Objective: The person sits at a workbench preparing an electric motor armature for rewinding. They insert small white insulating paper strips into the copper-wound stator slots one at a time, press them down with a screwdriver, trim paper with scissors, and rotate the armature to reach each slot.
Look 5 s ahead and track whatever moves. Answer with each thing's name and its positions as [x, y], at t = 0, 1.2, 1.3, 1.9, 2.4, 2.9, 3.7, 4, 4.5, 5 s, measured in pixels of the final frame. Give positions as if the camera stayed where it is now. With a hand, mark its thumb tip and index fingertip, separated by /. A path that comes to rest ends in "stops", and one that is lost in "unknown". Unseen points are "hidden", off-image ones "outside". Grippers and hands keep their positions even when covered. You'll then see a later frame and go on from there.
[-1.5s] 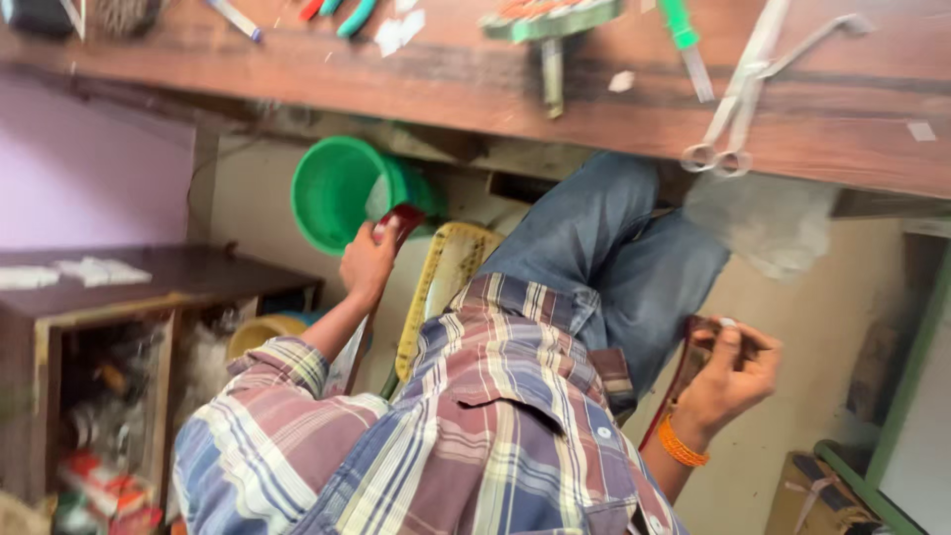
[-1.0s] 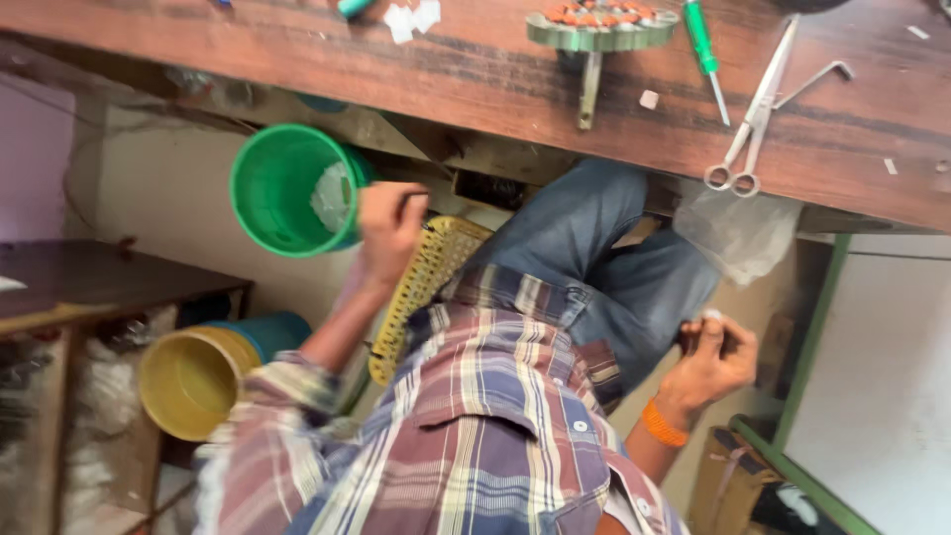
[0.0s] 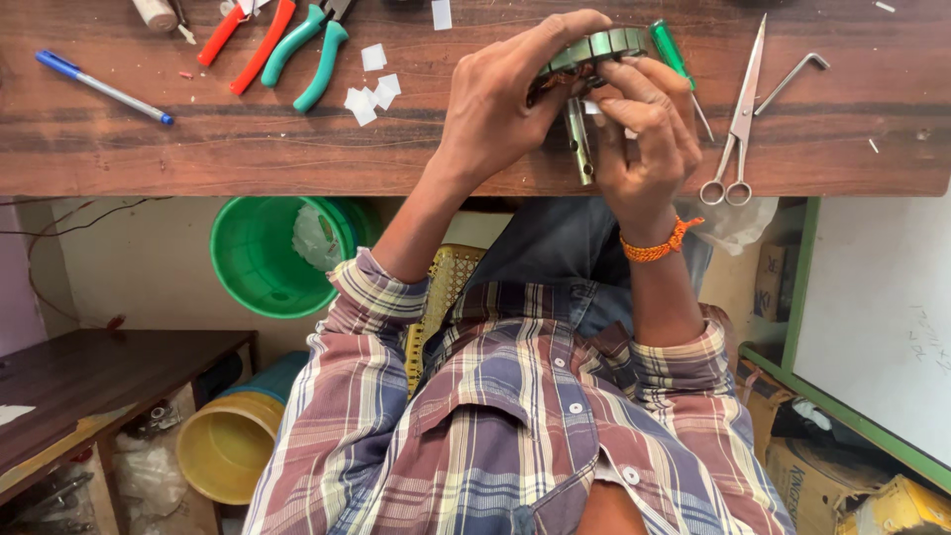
copper-wound motor stator with shaft: [591, 56] [593, 57] [596, 58] [599, 61] [595, 74] [609, 72] [635, 61] [629, 53] [608, 81] [573, 98]
small white insulating paper strip: [591, 107] [605, 78] [605, 80] [595, 75] [599, 83] [594, 83] [595, 75] [588, 71] [601, 99] hidden
left hand: [581, 77]/[600, 13] [578, 74]/[595, 38] [581, 78]/[598, 37] [590, 81]/[603, 30] [578, 94]/[597, 44] [588, 97]/[594, 49] [596, 89]/[602, 58] [596, 80]/[600, 48] [583, 112]/[604, 60] [551, 116]/[586, 63]
right hand: [598, 103]/[609, 103] [635, 78]/[618, 70] [638, 86]/[620, 72] [622, 77]/[614, 73] [621, 84]/[625, 79] [624, 93]/[608, 84] [619, 96]/[594, 80] [608, 94]/[585, 70] [606, 104]/[613, 100] [581, 110]/[597, 72]

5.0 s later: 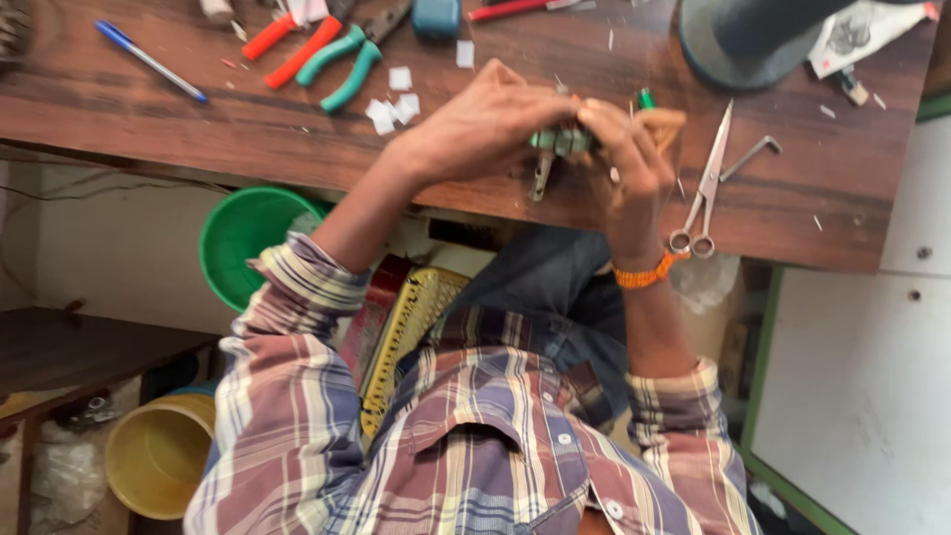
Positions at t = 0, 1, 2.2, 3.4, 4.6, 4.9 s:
left hand: [543, 150]/[578, 108] [560, 165]/[569, 110] [561, 163]/[550, 119] [562, 156]/[545, 124] [559, 164]/[580, 127] [549, 157]/[574, 115]

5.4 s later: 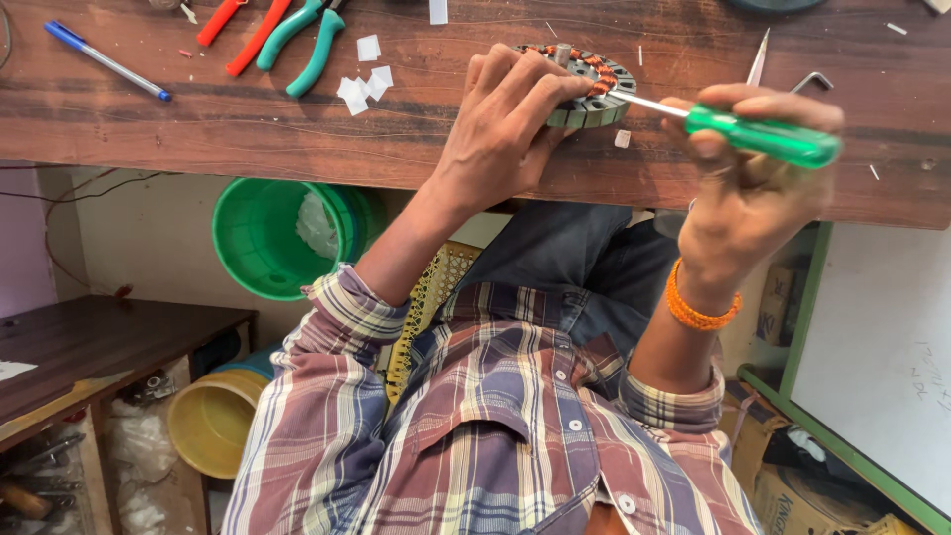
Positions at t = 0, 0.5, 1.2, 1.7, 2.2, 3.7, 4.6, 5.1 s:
copper-wound motor stator with shaft: [585, 89] [586, 92] [581, 90] [581, 76] [589, 67] [601, 67] stops
green-handled screwdriver: [736, 129] [670, 142] [747, 108] [703, 167] [692, 146] [660, 168] [656, 158] [661, 151]
left hand: [562, 125]/[584, 80] [572, 124]/[603, 57] [540, 111]/[577, 61] [542, 100]/[561, 56] [556, 98]/[577, 51] [568, 75]/[604, 44] [580, 73]/[615, 39] [582, 73]/[614, 41]
right hand: [704, 126]/[754, 96] [641, 130]/[673, 113] [726, 112]/[762, 83] [677, 158]/[715, 137] [668, 137]/[704, 118] [638, 153]/[668, 142] [634, 143]/[663, 131] [634, 139]/[661, 127]

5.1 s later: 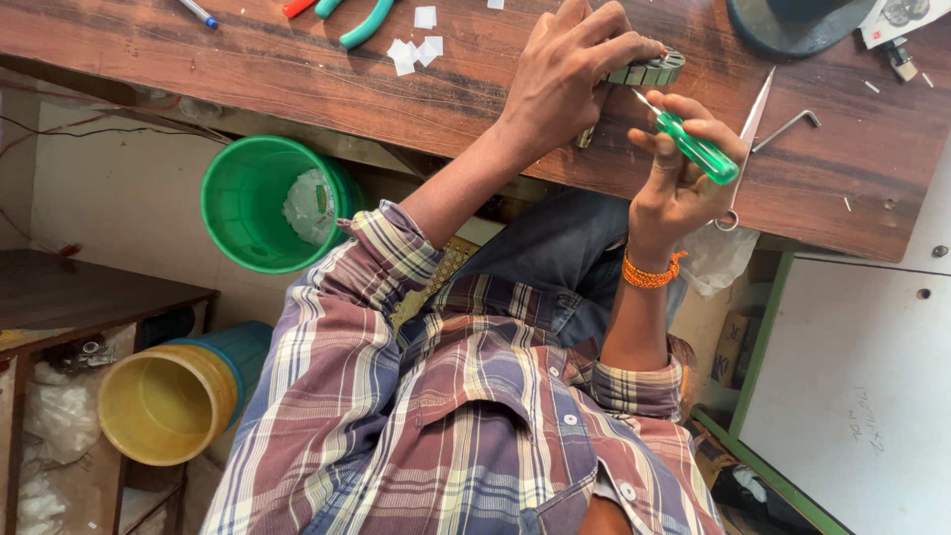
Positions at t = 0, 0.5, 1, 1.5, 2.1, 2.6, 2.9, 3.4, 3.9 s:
copper-wound motor stator with shaft: [639, 65] [641, 69] [634, 68] [630, 63] [626, 57] [636, 51] [636, 45] [631, 44] [621, 53]
green-handled screwdriver: [688, 141] [672, 138] [735, 155] [790, 124] [666, 102] stops
right hand: [665, 129]/[690, 122] [647, 118]/[662, 106] [705, 143]/[728, 130] [755, 128]/[781, 107] [664, 97]/[690, 73] [662, 80]/[651, 70] [658, 88]/[650, 70] [639, 68]/[656, 63] [641, 91]/[649, 72]

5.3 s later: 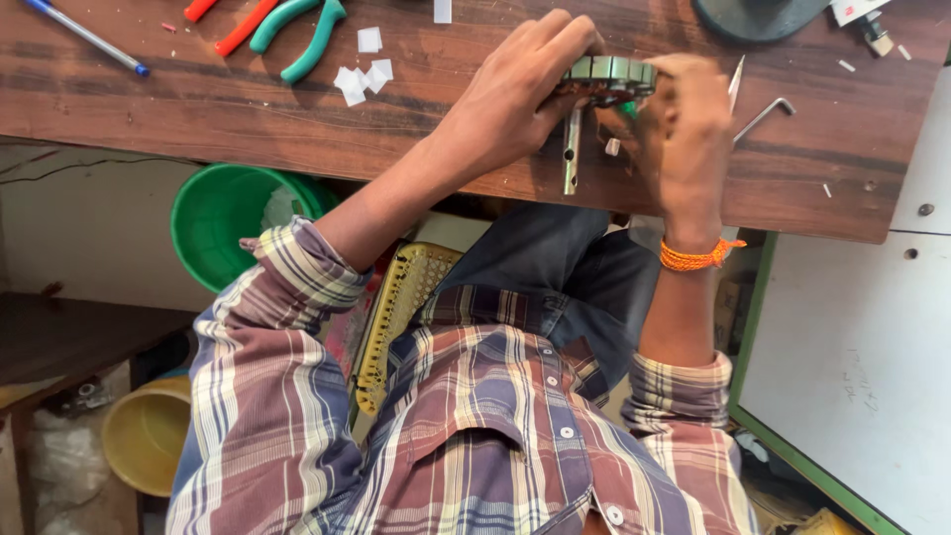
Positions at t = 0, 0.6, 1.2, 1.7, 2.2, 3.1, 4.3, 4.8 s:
green-handled screwdriver: [630, 108] [712, 83] [692, 79] [680, 79] [657, 85] [651, 74] [643, 120] [677, 127]
left hand: [582, 97]/[589, 54] [589, 96]/[591, 51] [599, 93]/[599, 33] [597, 96]/[602, 33] [592, 101]/[605, 32] [595, 106]/[603, 41] [589, 100]/[597, 41] [590, 113]/[597, 57]
right hand: [642, 103]/[657, 76] [667, 94]/[748, 66] [672, 87]/[729, 40] [647, 73]/[723, 48] [628, 86]/[697, 51] [627, 72]/[681, 41] [616, 105]/[667, 83] [650, 123]/[704, 92]

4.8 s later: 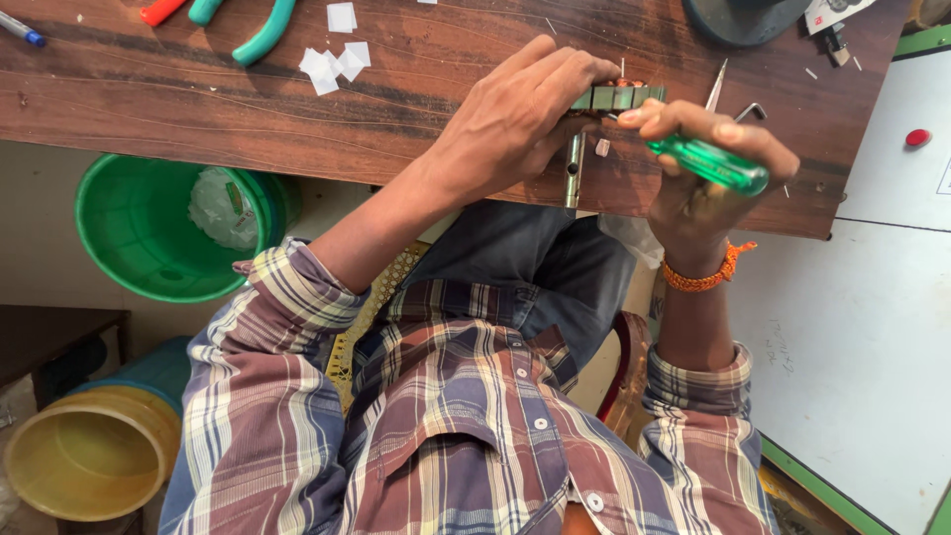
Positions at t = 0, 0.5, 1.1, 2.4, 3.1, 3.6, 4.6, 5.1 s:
copper-wound motor stator with shaft: [612, 100] [613, 93] [605, 85] [596, 98] [597, 100] [588, 106] [595, 103] [592, 88]
green-handled screwdriver: [695, 158] [732, 174] [687, 207] [635, 166] [632, 145] [641, 133] [647, 135] [649, 116]
left hand: [594, 126]/[608, 70] [586, 118]/[606, 68] [586, 104]/[625, 38] [580, 109]/[610, 71] [584, 111]/[616, 79] [578, 116]/[608, 85] [585, 116]/[615, 85] [582, 103]/[620, 66]
right hand: [666, 148]/[725, 124] [716, 181]/[763, 161] [677, 194]/[703, 168] [634, 179]/[638, 157] [626, 165]/[643, 139] [644, 155]/[662, 128] [650, 158]/[659, 136] [678, 136]/[683, 123]

